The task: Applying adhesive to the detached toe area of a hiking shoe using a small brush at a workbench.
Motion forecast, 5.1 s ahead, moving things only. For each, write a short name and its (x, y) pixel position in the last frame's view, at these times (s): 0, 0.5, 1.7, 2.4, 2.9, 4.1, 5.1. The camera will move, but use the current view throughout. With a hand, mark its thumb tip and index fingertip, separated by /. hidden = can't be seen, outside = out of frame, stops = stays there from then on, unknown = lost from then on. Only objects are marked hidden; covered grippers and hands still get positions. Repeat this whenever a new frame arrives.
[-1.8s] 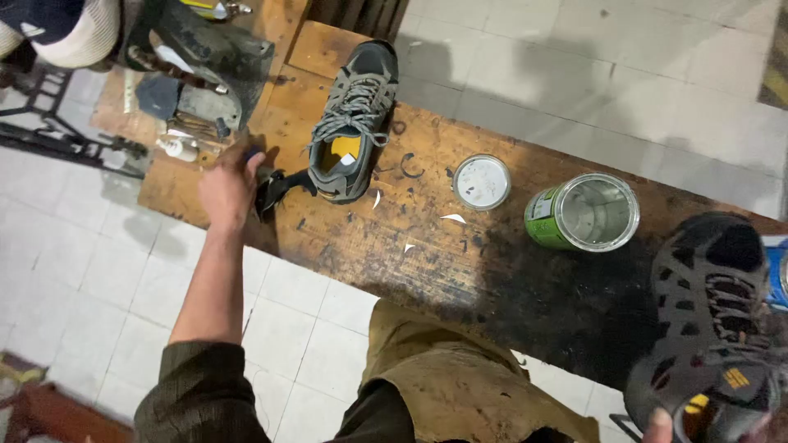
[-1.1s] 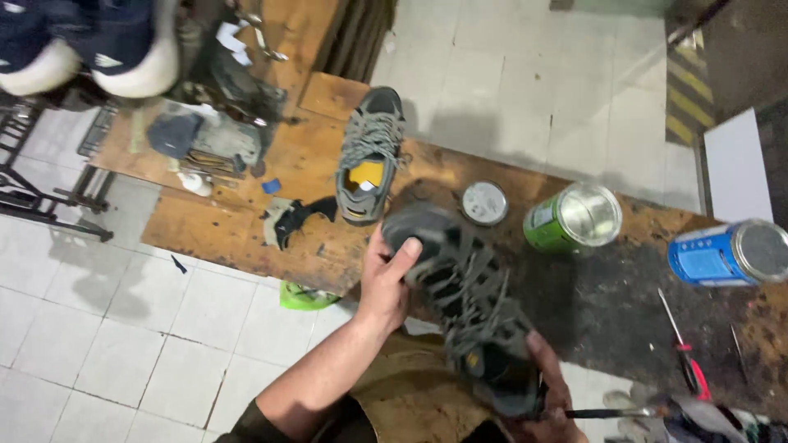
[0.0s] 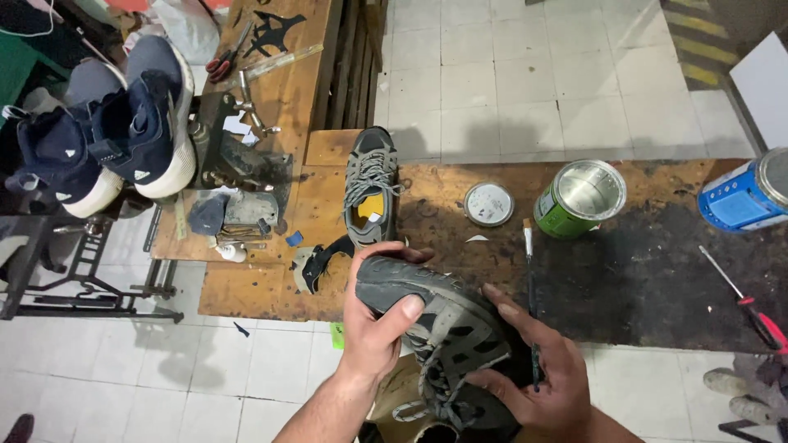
grey and black hiking shoe: (449, 345) (469, 341) hidden (457, 328) (463, 332) (482, 344) (516, 340)
small brush with dark handle: (532, 302) (526, 259) (545, 311) (463, 211) (468, 211) (544, 205) (611, 188)
left hand: (415, 307)/(398, 249) (440, 297)/(413, 255) (467, 332)/(428, 261) (445, 285)/(415, 251) (456, 286)/(423, 254) (473, 324)/(473, 261) (474, 312)/(497, 263)
right hand: (473, 381)/(504, 311) (493, 307)/(499, 272) (542, 349)/(536, 300) (460, 254)/(440, 232) (455, 241)/(454, 233) (538, 253)/(526, 236) (604, 229)/(594, 216)

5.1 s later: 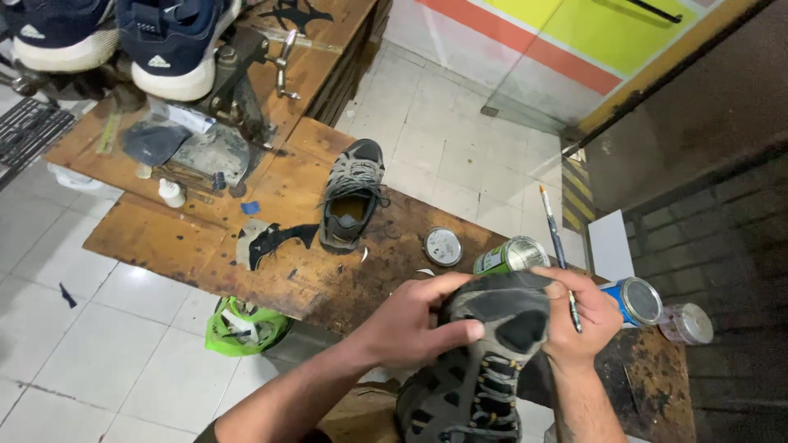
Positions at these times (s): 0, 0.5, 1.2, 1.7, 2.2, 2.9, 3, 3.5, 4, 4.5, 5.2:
grey and black hiking shoe: (480, 363) (476, 360) (462, 354) (473, 359) (476, 359) (477, 361) (478, 363) (462, 368) (433, 368) (447, 371) (436, 375)
small brush with dark handle: (560, 256) (548, 259) (595, 263) (575, 320) (557, 324) (628, 369) (629, 378) (630, 365) (550, 287) (523, 284) (524, 322)
left hand: (477, 330)/(487, 293) (515, 315)/(490, 266) (485, 293)/(480, 267) (487, 294)/(485, 269) (503, 299)/(491, 283) (484, 303)/(486, 286) (486, 308)/(489, 287) (454, 310)/(461, 289) (408, 322)/(405, 295) (415, 331)/(404, 310) (400, 334)/(380, 306)
right hand: (549, 285)/(544, 273) (525, 283)/(522, 267) (563, 291)/(565, 269) (498, 348)/(535, 326) (502, 356)/(523, 346) (632, 408)/(634, 370) (654, 406)/(636, 376) (658, 374)/(650, 370) (558, 286)/(553, 294) (527, 283)/(526, 278) unknown

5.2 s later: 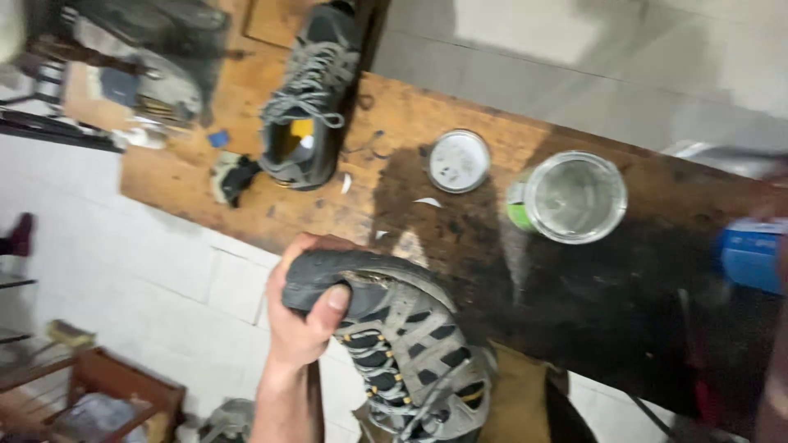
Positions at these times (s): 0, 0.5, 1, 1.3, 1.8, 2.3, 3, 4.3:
grey and black hiking shoe: (396, 345) (383, 346) (386, 348) (388, 350) (384, 351) (379, 352) (379, 354) (373, 354)
small brush with dark handle: (607, 265) (578, 325) (494, 344) (460, 336) (450, 358) (436, 353) (455, 357) (413, 363)
left hand: (343, 297)/(342, 250) (325, 304)/(323, 262) (337, 313)/(327, 260) (338, 318)/(325, 265) (337, 321)/(325, 272) stops

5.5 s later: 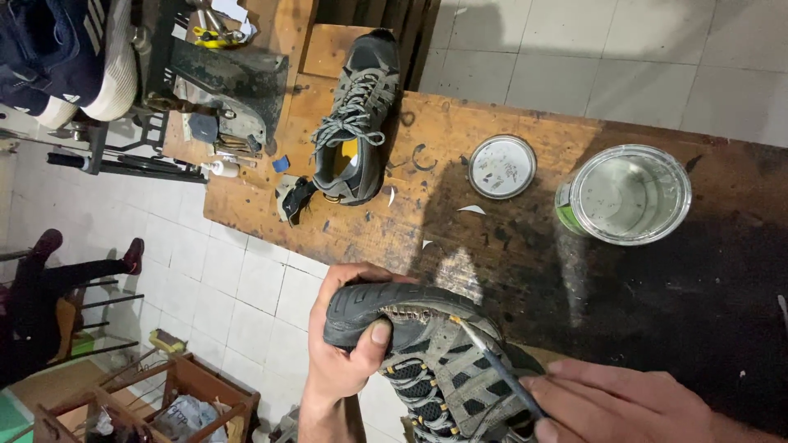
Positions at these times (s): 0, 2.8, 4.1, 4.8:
grey and black hiking shoe: (433, 363) (451, 392) (429, 386) (443, 368)
small brush with dark handle: (505, 373) (701, 342) stops
left hand: (388, 326)/(378, 278) (372, 337)/(380, 302) (369, 339)/(372, 313) (375, 325)/(373, 298)
right hand: (538, 418)/(538, 406) (763, 396)/(738, 416) (511, 434)/(481, 371) outside

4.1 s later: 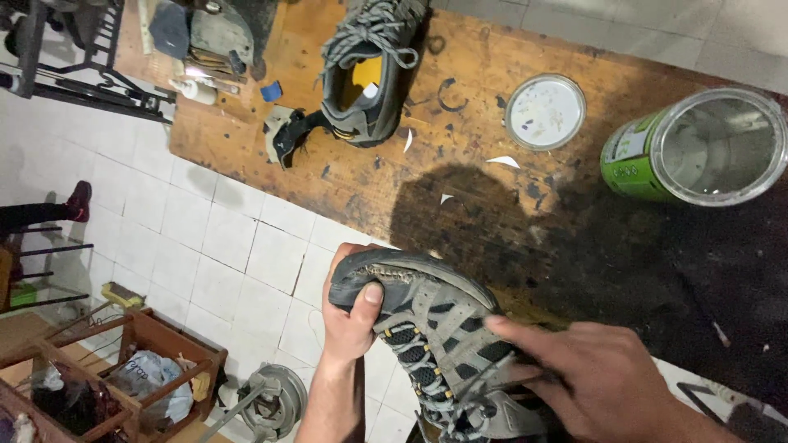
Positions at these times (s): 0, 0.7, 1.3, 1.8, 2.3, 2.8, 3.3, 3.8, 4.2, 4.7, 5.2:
grey and black hiking shoe: (443, 338) (452, 320) (452, 309) (449, 318) (421, 351) (420, 357) (423, 359) (419, 353) stops
thin metal awl with black handle: hidden outside outside (787, 253) (685, 259) (693, 256) (732, 257) (729, 272) (711, 269) (707, 267) hidden
left hand: (378, 288)/(377, 261) (380, 274)/(375, 245) (382, 269)/(377, 244) (369, 280)/(358, 248) (323, 327)/(312, 290) (318, 334)/(307, 295) (321, 334)/(311, 296) (319, 328)/(310, 288) stops
right hand: (522, 386)/(497, 324) outside outside outside/(762, 253) (706, 278)/(668, 265) (714, 274)/(681, 254) (713, 272)/(695, 256) (702, 276)/(680, 279) (714, 276)/(668, 276) (711, 281)/(673, 285) (697, 290)/(663, 304)

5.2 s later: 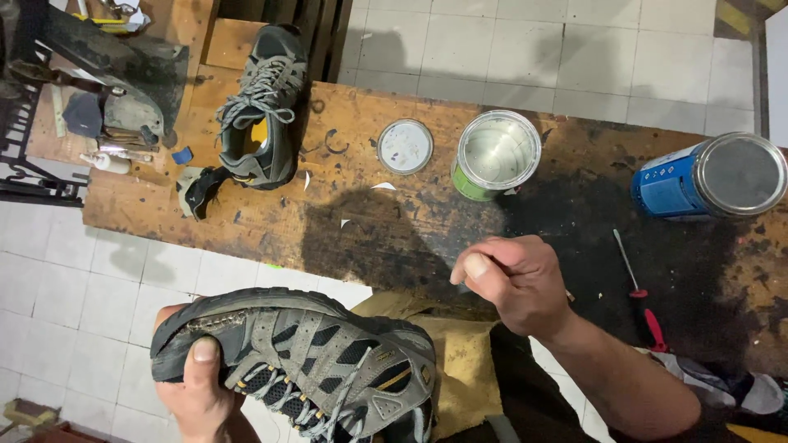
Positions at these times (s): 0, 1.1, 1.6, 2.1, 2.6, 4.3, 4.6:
grey and black hiking shoe: (302, 364) (326, 368) (322, 366) (326, 352) (343, 343) (319, 348) (321, 357)
thin metal awl with black handle: hidden hidden hidden (531, 315) (615, 245) hidden (447, 349)
left hand: (207, 346)/(204, 314) (231, 341)/(227, 308) (231, 338)/(234, 311) (247, 332)/(246, 305) (274, 321)/(276, 298) (257, 324)/(257, 301) (258, 338)/(263, 312)
right hand: (473, 267)/(459, 282) (500, 262)/(479, 289) (509, 360)/(492, 364) (549, 335)/(539, 312) (634, 251)/(646, 242) unknown

